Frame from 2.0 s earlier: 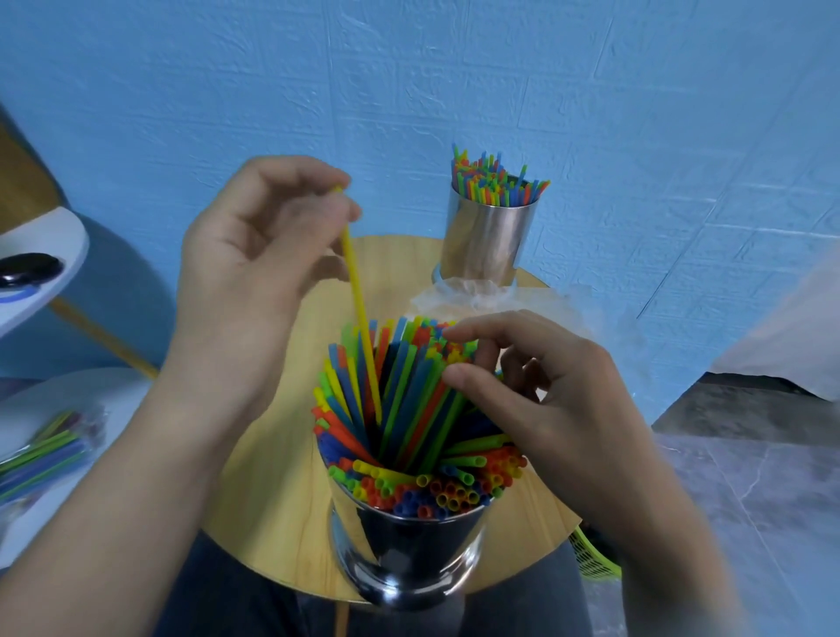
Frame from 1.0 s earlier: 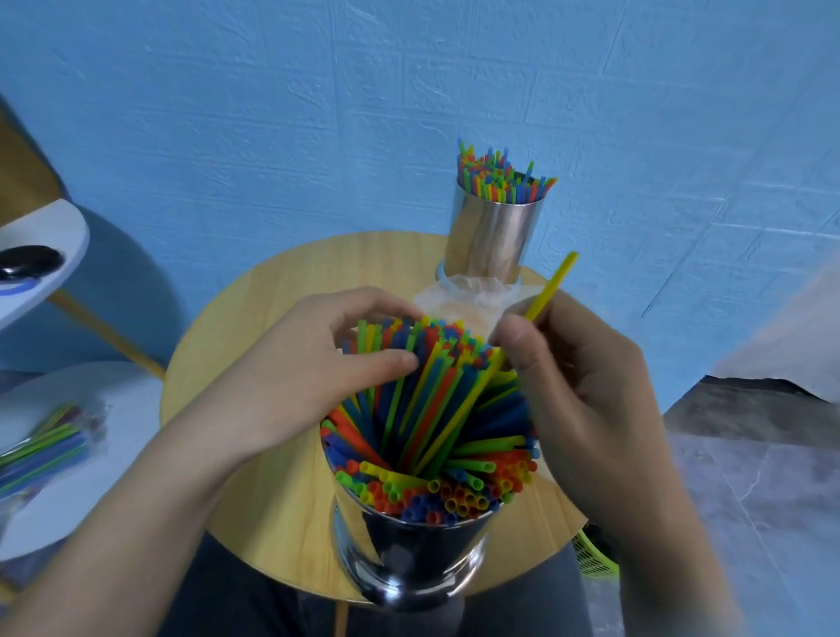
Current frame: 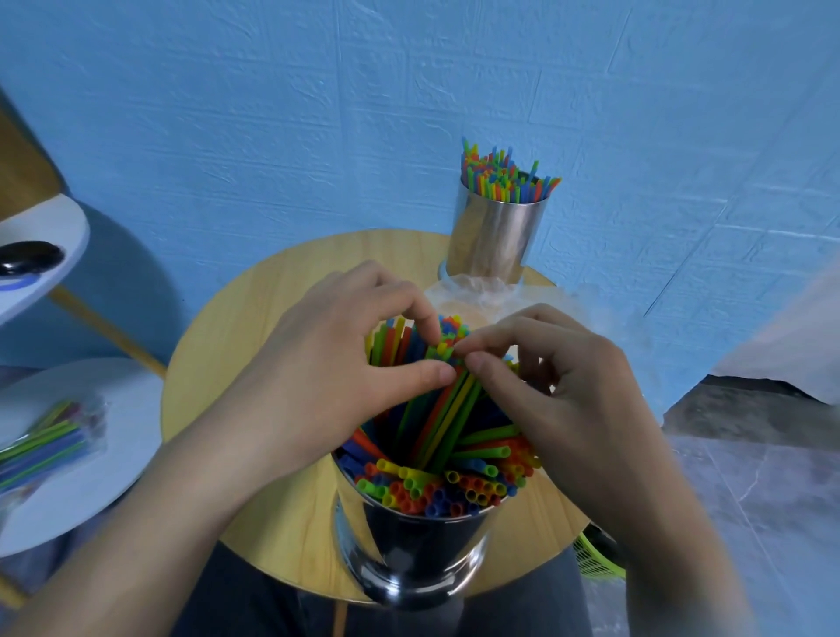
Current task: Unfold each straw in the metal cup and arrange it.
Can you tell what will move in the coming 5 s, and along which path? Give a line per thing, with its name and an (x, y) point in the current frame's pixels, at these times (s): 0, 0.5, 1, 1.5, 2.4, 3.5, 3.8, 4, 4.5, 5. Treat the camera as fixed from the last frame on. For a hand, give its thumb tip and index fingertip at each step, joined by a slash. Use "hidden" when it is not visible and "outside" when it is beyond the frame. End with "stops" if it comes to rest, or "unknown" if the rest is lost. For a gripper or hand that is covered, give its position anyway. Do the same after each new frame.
green straw: hidden (421, 406) (380, 301) (589, 303) (460, 427) hidden hidden hidden hidden hidden
yellow straw: hidden hidden hidden hidden (386, 336) (477, 380) (450, 423) stops
left hand: (464, 369)/(440, 343) (453, 360)/(450, 353) (320, 196)/(332, 192) (409, 294)/(400, 281) (390, 233)/(380, 211) (426, 347)/(432, 333) (422, 343)/(430, 336) (427, 342)/(433, 343) (438, 348)/(441, 349) (451, 307)/(461, 307)
right hand: (470, 358)/(449, 361) (459, 357)/(454, 364) (467, 366)/(460, 362) (661, 278)/(609, 297) (477, 353)/(473, 381) (471, 353)/(477, 314) (472, 347)/(449, 333) (478, 350)/(449, 351) (478, 357)/(455, 366) (484, 352)/(460, 361)

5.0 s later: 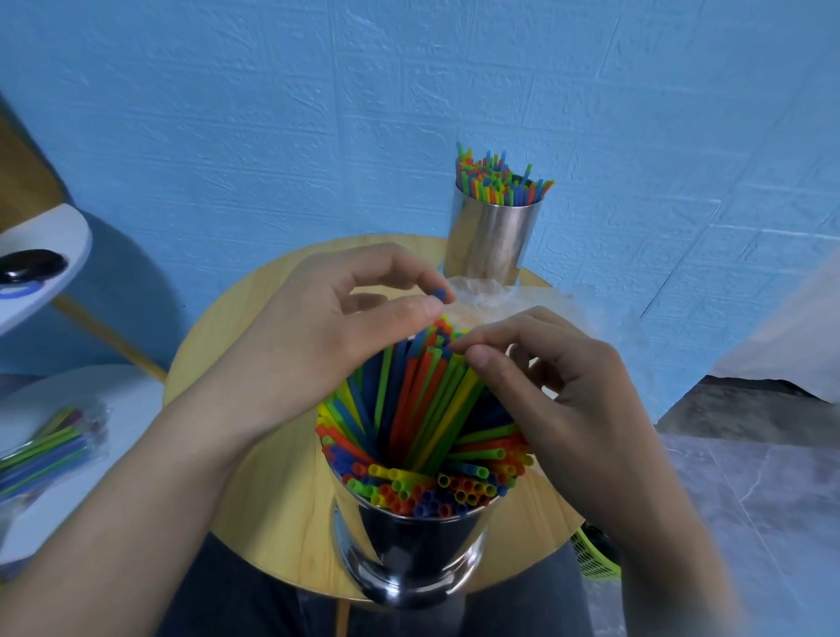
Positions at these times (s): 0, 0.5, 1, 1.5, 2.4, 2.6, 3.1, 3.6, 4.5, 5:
blue straw: (413, 357) (359, 276) (552, 316) (476, 368) hidden hidden hidden hidden hidden hidden
red straw: hidden hidden hidden hidden hidden hidden (411, 370) (413, 374) (358, 278) (390, 284)
left hand: (441, 306)/(452, 306) (300, 195)/(303, 172) (421, 308)/(422, 288) (419, 327)/(429, 321) (429, 350)/(441, 352) (435, 347)/(441, 348) (438, 315)/(450, 307) (446, 319)/(452, 305) (322, 201)/(326, 185) (283, 221)/(278, 216)
right hand: (474, 350)/(451, 358) (456, 375)/(451, 338) (587, 286)/(544, 308) (474, 343)/(474, 331) (459, 355)/(446, 358) (463, 356)/(446, 358) (468, 355)/(455, 358) (469, 353)/(454, 361) (468, 355)/(457, 360) (466, 345)/(470, 308)

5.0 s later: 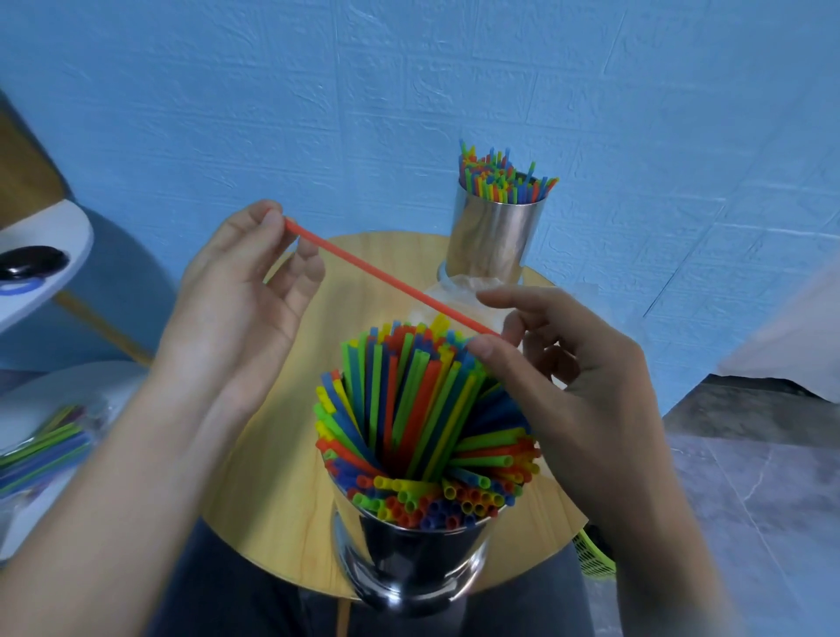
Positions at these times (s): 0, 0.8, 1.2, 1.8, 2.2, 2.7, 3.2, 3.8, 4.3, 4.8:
red straw: (394, 282) (482, 369) (483, 368) (475, 375) (475, 378) (463, 393) hidden hidden hidden hidden
red straw: hidden hidden hidden hidden hidden hidden (387, 310) (549, 340) (483, 367) (487, 377)
left hand: (285, 219)/(280, 214) (406, 346)/(424, 321) (420, 336)/(422, 325) (418, 329)/(423, 332) (437, 348)/(441, 342) (465, 351)/(450, 347) (282, 185)/(287, 179) (439, 339)/(437, 323) (429, 333)/(435, 330) (405, 268)/(413, 254)
right hand: (470, 345)/(474, 308) (490, 324)/(482, 355) (487, 323)/(482, 360) (468, 350)/(483, 295) (465, 353)/(479, 302) (485, 337)/(467, 316) (461, 372)/(457, 346) (595, 283)/(552, 328) (480, 341)/(493, 317) (479, 356)/(520, 259)

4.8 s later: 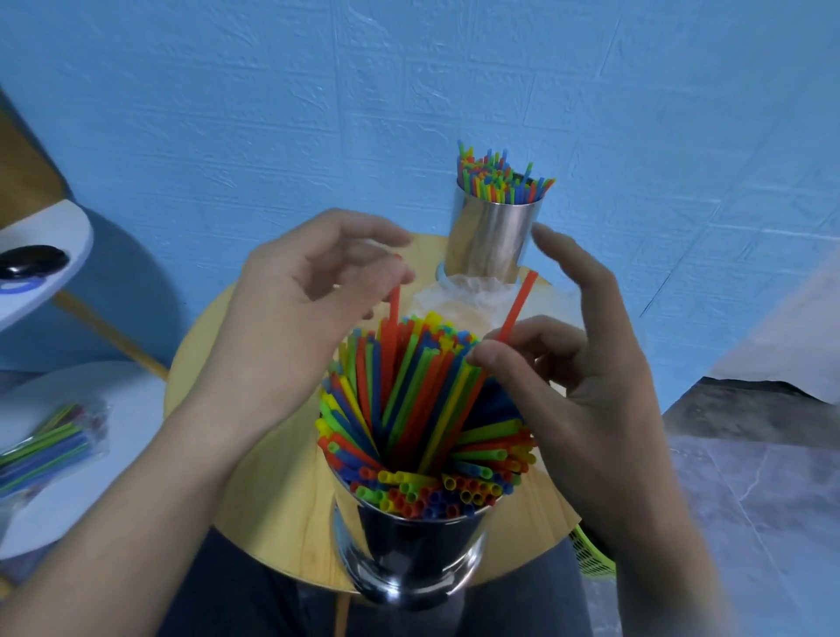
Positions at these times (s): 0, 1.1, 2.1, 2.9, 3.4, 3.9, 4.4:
red straw: (391, 341) hidden (491, 369) hidden hidden hidden hidden
red straw: hidden hidden hidden (353, 274) (403, 271) (575, 319) (463, 373)

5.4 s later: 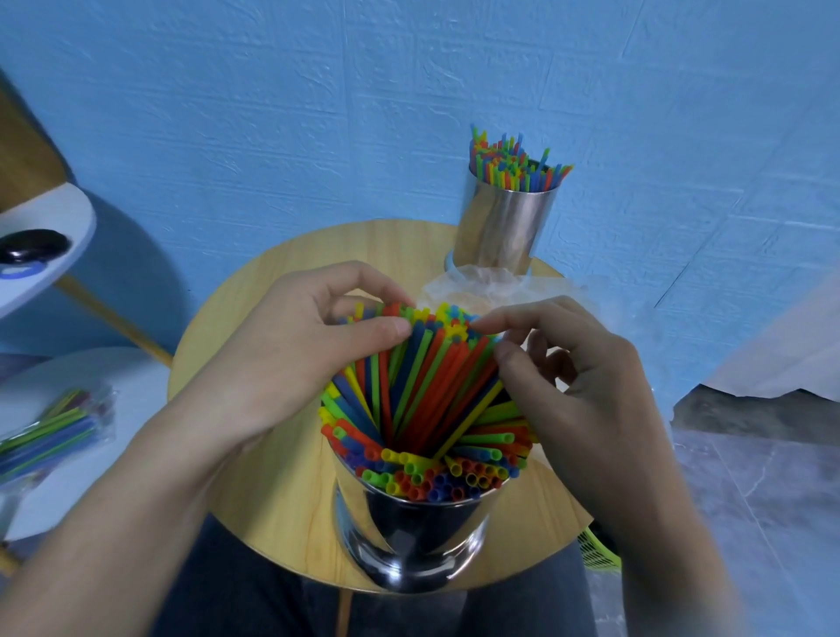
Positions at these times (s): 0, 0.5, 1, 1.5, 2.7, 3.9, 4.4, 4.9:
green straw: hidden (409, 355) (327, 230) (486, 283) (459, 410) hidden hidden hidden
left hand: (410, 325)/(417, 313) (438, 296)/(452, 277) (252, 137)/(256, 126) (341, 225)/(340, 229) (434, 333)/(427, 322) (414, 337)/(397, 295) (423, 327)/(431, 318) (430, 330)/(435, 307)
right hand: (501, 347)/(471, 339) (501, 340)/(480, 344) (480, 351)/(470, 325) (538, 318)/(530, 301) (470, 342)/(459, 348) (461, 357)/(456, 343) stops

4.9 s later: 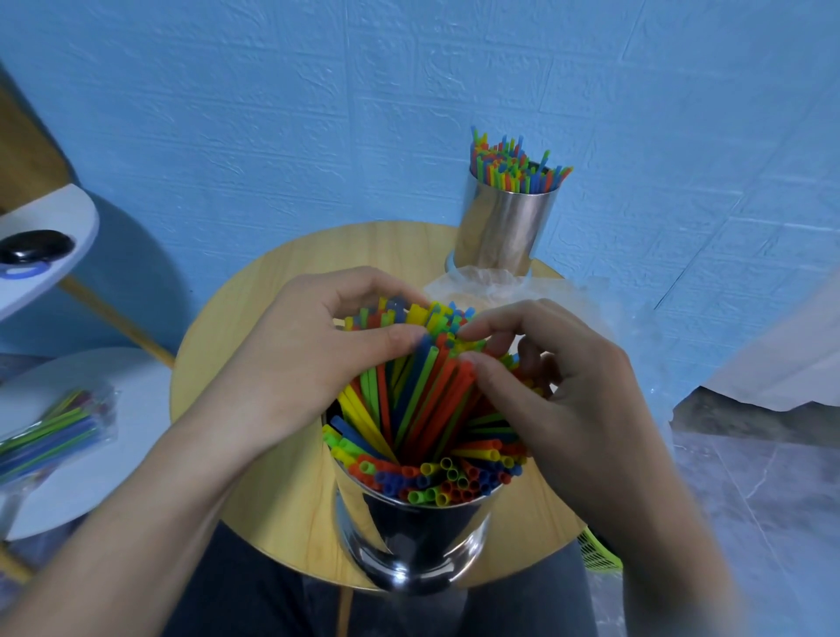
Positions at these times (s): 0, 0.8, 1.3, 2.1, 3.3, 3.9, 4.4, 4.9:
blue straw: hidden hidden hidden (410, 344) (425, 266) (527, 339) hidden hidden
left hand: (430, 329)/(435, 307) (446, 336)/(440, 305) (437, 323)/(441, 307) (449, 279)/(457, 277) (298, 200)/(293, 208) (410, 283)/(420, 270) (401, 294)/(399, 293) (413, 297)/(431, 298)
right hand: (466, 359)/(460, 347) (474, 352)/(459, 344) (477, 357)/(462, 349) (476, 355)/(463, 350) (489, 340)/(496, 295) (543, 298)/(525, 331) (484, 318)/(459, 337) (479, 341)/(458, 339)

